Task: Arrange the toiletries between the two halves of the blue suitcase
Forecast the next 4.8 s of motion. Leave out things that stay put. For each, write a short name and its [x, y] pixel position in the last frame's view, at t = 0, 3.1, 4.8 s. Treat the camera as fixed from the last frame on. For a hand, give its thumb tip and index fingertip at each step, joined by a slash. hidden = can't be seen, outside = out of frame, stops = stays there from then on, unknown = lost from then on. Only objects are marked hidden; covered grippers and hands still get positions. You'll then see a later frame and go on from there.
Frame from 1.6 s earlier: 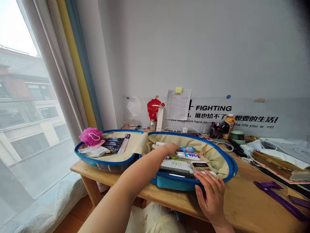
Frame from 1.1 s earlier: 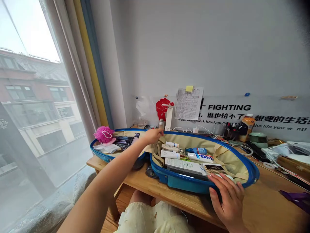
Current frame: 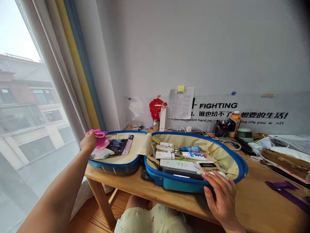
pink mesh bath pouf: [97, 138] [205, 150] [205, 150]
pink oval sponge: [103, 145] [185, 155] [188, 155]
white soft packet: [101, 153] [101, 153] [132, 128]
left hand: [97, 135]/[98, 134] [182, 144]/[182, 139] [129, 127]/[131, 130]

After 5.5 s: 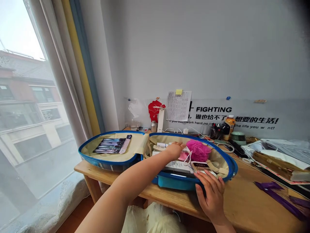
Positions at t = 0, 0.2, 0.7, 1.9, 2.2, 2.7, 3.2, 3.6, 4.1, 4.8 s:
blue suitcase: [156, 159] [156, 159] [156, 159] [156, 159] [156, 159] [156, 159] [156, 159] [156, 159] [155, 160] [171, 162]
white soft packet: [172, 147] [179, 151] stops
toothbrush multipack: [113, 145] [113, 145] hidden hidden [143, 126] [170, 153] [168, 153] [164, 153] stops
left hand: [181, 154]/[185, 145] [187, 166]/[186, 149] unknown
right hand: [198, 184]/[193, 174] [197, 183]/[193, 174] [197, 183]/[193, 174] [197, 183]/[193, 174] [198, 183]/[193, 174] [198, 184]/[194, 175] [198, 184]/[193, 174] [197, 184]/[193, 174] [196, 182]/[195, 177] [234, 190]/[232, 184]

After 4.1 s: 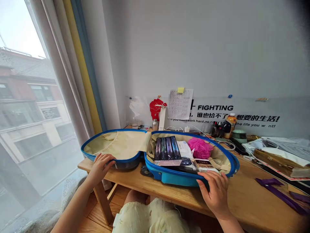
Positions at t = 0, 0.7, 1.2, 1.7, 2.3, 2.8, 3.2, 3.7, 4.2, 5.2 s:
blue suitcase: [159, 157] [174, 160] [194, 162] [198, 163] [197, 161] stops
toothbrush multipack: [167, 151] [167, 151] [167, 151] [181, 145] [204, 136] [141, 149] [134, 149] [130, 149] [131, 149] [130, 152]
left hand: [114, 160]/[115, 161] [136, 167]/[139, 169] [162, 172]/[165, 173] [164, 174]/[168, 174] [123, 165]/[125, 156] [124, 166]/[121, 154] [122, 166]/[119, 154] [120, 158]/[122, 155] [124, 162]/[127, 154] [123, 163]/[126, 154]
right hand: [199, 179]/[198, 174] [236, 186]/[234, 180] [237, 157]/[241, 159] unknown

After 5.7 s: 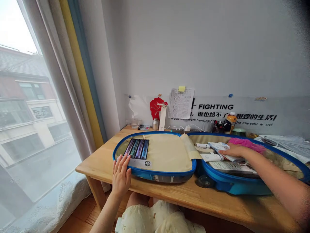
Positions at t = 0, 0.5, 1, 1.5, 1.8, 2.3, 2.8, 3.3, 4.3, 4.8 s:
pink oval sponge: hidden [225, 154] [225, 154] [225, 154] [225, 154] [224, 150] [223, 146] [145, 144] [126, 154] [129, 155]
white soft packet: [224, 150] [218, 143] [138, 137] [129, 141] [136, 141] stops
left hand: [129, 168]/[129, 156] [131, 167]/[130, 154] [131, 168]/[132, 158] [131, 167]/[132, 158] [131, 168]/[131, 159] [130, 168]/[131, 162] stops
right hand: [220, 141]/[224, 141] [221, 140]/[228, 135] [146, 142]/[147, 137] [134, 148]/[135, 139] [150, 139]/[149, 134] unknown

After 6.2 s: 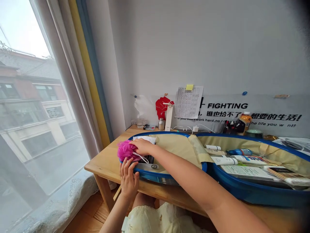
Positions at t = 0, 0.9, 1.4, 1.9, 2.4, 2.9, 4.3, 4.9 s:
white squeeze tube: [224, 161] [224, 161] [225, 161] [217, 160] [179, 136] [162, 142] stops
white rectangular carton: [246, 172] [246, 172] [246, 172] [246, 172] [246, 172] [246, 172] hidden [189, 142]
left hand: [136, 171]/[137, 162] [140, 172]/[141, 164] [147, 169]/[146, 169] [139, 169]/[140, 167] stops

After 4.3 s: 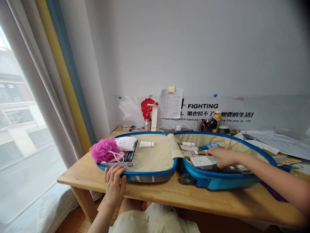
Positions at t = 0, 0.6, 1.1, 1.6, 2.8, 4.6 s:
white rectangular carton: hidden [168, 140] [148, 147] stops
long black hair styler: [220, 172] hidden hidden hidden [208, 146] [149, 153]

